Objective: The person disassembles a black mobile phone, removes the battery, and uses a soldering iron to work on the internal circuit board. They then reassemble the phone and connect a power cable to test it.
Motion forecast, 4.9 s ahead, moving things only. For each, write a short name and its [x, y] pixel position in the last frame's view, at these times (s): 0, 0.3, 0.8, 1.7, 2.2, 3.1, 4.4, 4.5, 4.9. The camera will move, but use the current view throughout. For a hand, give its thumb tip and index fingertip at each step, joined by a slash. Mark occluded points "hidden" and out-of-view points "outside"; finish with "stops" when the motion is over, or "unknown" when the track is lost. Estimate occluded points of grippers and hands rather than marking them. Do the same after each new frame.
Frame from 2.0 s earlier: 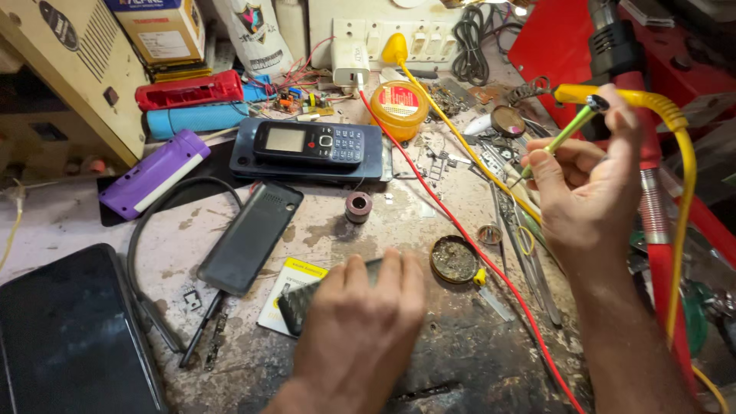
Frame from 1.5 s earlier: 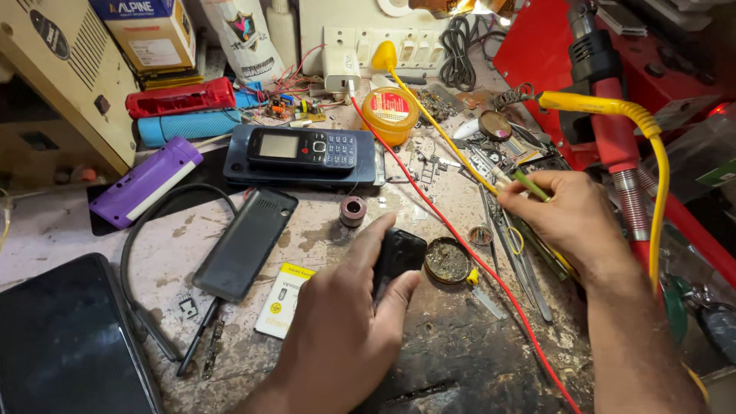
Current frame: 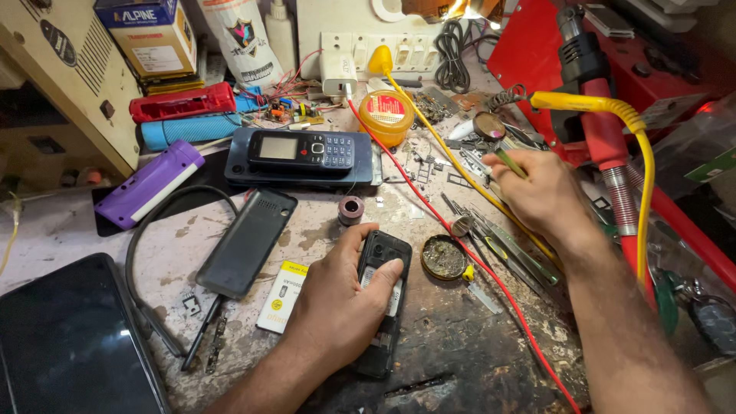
black phone with open back: [378, 304] [380, 304] [378, 300] [377, 299] [380, 297] [376, 298] [377, 302] [372, 298] [371, 289]
green screwdriver: [517, 170] [463, 143] [441, 144] [457, 107] [460, 104] [438, 171] [435, 173] [433, 172] [433, 166]
left hand: [401, 265]/[374, 232] [397, 265]/[373, 227] [398, 261]/[374, 228] [395, 261]/[373, 226] [395, 264]/[372, 224] [392, 263]/[368, 231] [392, 267]/[367, 232] [385, 259]/[358, 201] [378, 257]/[380, 224]
right hand: [498, 170]/[489, 161] [452, 154]/[434, 150] [434, 156]/[407, 147] [441, 121]/[440, 99] [449, 107]/[448, 89] [421, 185]/[407, 184] [420, 180]/[417, 191] stops

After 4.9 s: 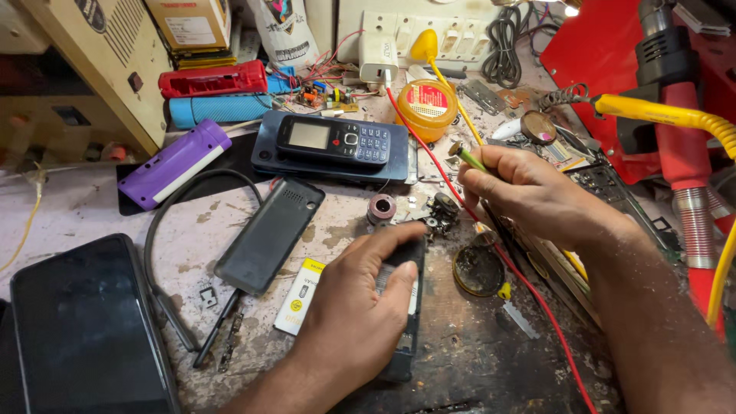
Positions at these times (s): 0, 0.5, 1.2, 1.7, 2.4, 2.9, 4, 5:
green screwdriver: [480, 168] [469, 183] [486, 183] [466, 207] [465, 190] [481, 181] [495, 165] [509, 164]
magnet clump of metal parts: [439, 214] [435, 217] [434, 214] [436, 218] [435, 211] [434, 212] [453, 192] [453, 194]
left hand: [410, 269]/[415, 231] [406, 276]/[397, 215] [406, 274]/[370, 199] [411, 269]/[375, 221] [411, 272]/[379, 218] [409, 269]/[375, 223] [407, 274]/[380, 222] [410, 274]/[383, 223]
right hand: [464, 178]/[457, 193] [450, 208]/[448, 198] [466, 207]/[463, 205] [442, 249]/[434, 201] [435, 231]/[435, 196] [452, 200]/[446, 192] [474, 177]/[466, 169] [485, 180]/[483, 180]

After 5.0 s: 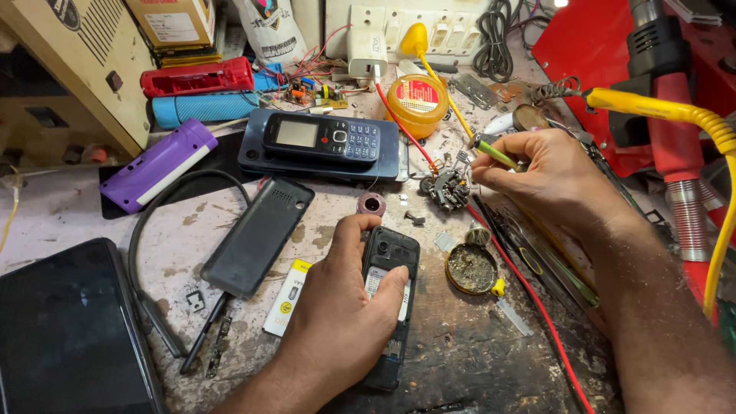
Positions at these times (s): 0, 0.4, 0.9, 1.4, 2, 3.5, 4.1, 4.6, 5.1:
black phone with open back: [386, 307] [386, 307] [388, 312] [355, 269] [409, 327] [413, 331] [370, 283] [278, 209] [216, 175]
green screwdriver: [503, 159] [495, 159] [553, 135] [528, 152] [395, 139] [401, 184] [447, 160] [548, 288] [341, 325]
magnet clump of metal parts: [446, 190] [446, 190] [446, 190] [446, 190] hidden hidden [429, 195] [441, 202] [441, 202]
left hand: [402, 272]/[374, 220] [406, 272]/[377, 222] [409, 279]/[386, 220] [364, 229]/[339, 180] [425, 308]/[414, 250] [423, 318]/[415, 265] [380, 264]/[363, 215] [268, 168]/[233, 119] [177, 128]/[129, 79]
right hand: [478, 175]/[477, 175] [467, 166]/[462, 168] [519, 140]/[521, 140] [498, 170]/[516, 150] [385, 176]/[377, 130] [397, 193]/[377, 174] [429, 187]/[422, 171] [531, 294]/[543, 251] [301, 373]/[321, 292]

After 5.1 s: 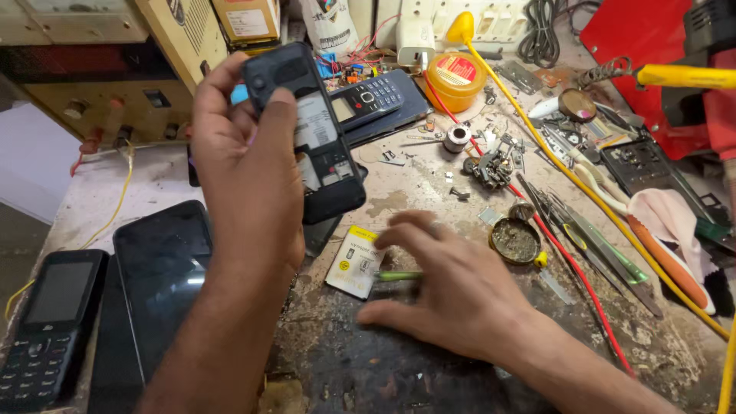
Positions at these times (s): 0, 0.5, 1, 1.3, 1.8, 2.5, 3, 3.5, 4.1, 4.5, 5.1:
black phone with open back: [307, 136] [350, 162] [397, 265] [400, 292] [439, 295] [425, 299] [425, 299] [425, 299] [435, 292] [439, 268] [438, 266]
green screwdriver: [403, 276] [499, 202] [591, 269] [611, 227] [573, 242] [568, 242] [558, 251] [572, 243] [600, 190] [569, 346] [576, 343]
yellow and white battery: [355, 262] [355, 262] [355, 262] [355, 262] [355, 262] [403, 186] [367, 156] [394, 203] stops
round metal flux tin: [514, 241] [514, 241] [514, 241] [514, 241] [514, 241] [518, 245] [516, 257] [513, 255] [518, 250] stops
left hand: [284, 92]/[247, 54] [340, 115]/[321, 81] [420, 224]/[417, 192] [437, 263]/[440, 215] [477, 273]/[475, 240] [413, 205]/[388, 173] [382, 171]/[347, 143] [401, 221]/[375, 192] [467, 341]/[443, 256] [476, 259]/[445, 210] [444, 199]/[441, 184]
right hand: [369, 313]/[383, 248] [475, 214]/[476, 187] [558, 275]/[570, 251] [589, 232]/[595, 222] [518, 266]/[557, 228] [517, 277]/[537, 228] [506, 287]/[525, 227] [526, 245]/[544, 221] [578, 202]/[578, 174] [562, 350]/[573, 320] [572, 346]/[583, 321]

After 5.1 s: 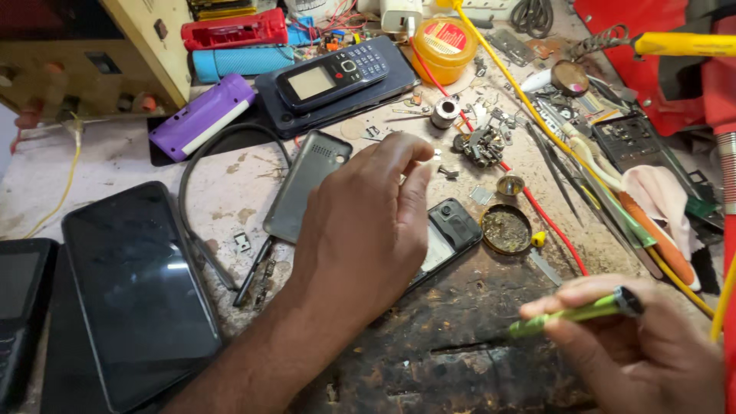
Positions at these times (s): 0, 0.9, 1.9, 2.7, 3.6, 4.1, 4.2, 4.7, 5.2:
green screwdriver: [560, 319] [551, 116] [547, 136] [633, 114] [612, 120] [591, 116] [608, 114] [611, 114] [594, 137]
magnet clump of metal parts: [481, 146] [484, 141] [480, 139] [473, 111] [469, 139] [471, 145] [473, 147] [473, 153] [477, 155]
left hand: [427, 171]/[424, 154] [469, 145]/[458, 123] [472, 160]/[471, 120] [479, 126]/[468, 87] [476, 109]/[465, 102] [468, 130]/[488, 118] [472, 130]/[484, 129] [473, 136]/[479, 135] [488, 132]/[493, 121]
right hand: [555, 321]/[567, 296] [523, 122]/[518, 124] [518, 142]/[517, 137] [594, 123]/[605, 113] [595, 127]/[594, 116] [595, 121]/[588, 104] [600, 117]/[590, 102] [603, 120]/[602, 101] [564, 145]/[584, 158]

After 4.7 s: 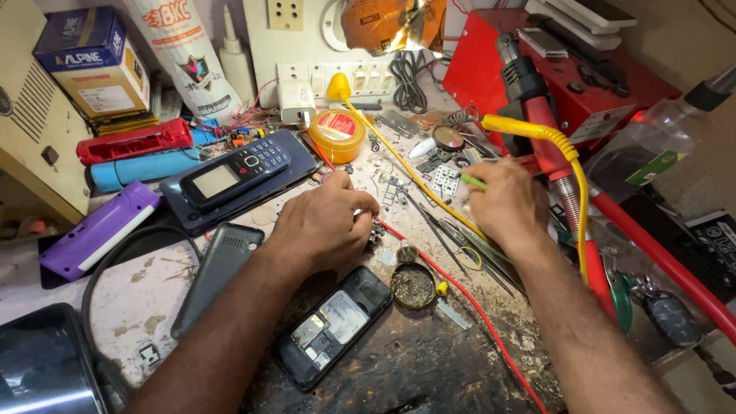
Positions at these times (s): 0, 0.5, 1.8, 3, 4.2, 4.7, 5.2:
black phone with open back: [333, 328] [333, 328] [333, 328] [333, 328] [333, 328] [312, 340] [336, 325]
green screwdriver: [476, 183] [465, 205] [513, 234] [521, 252] [477, 240] [427, 285] [409, 280]
magnet clump of metal parts: [371, 233] [375, 235] [380, 229] [380, 232] hidden [352, 238] [352, 238]
left hand: [366, 221]/[374, 218] [377, 216]/[382, 205] [387, 235]/[396, 226] [386, 235]/[395, 228] [380, 269]/[351, 253] [338, 372]/[313, 296] [364, 362]/[348, 290]
right hand: [471, 189]/[468, 173] [444, 215]/[464, 222] [507, 241]/[504, 223] [499, 255]/[506, 237] [477, 250]/[470, 244] [404, 294]/[399, 285] [389, 296]/[375, 283]

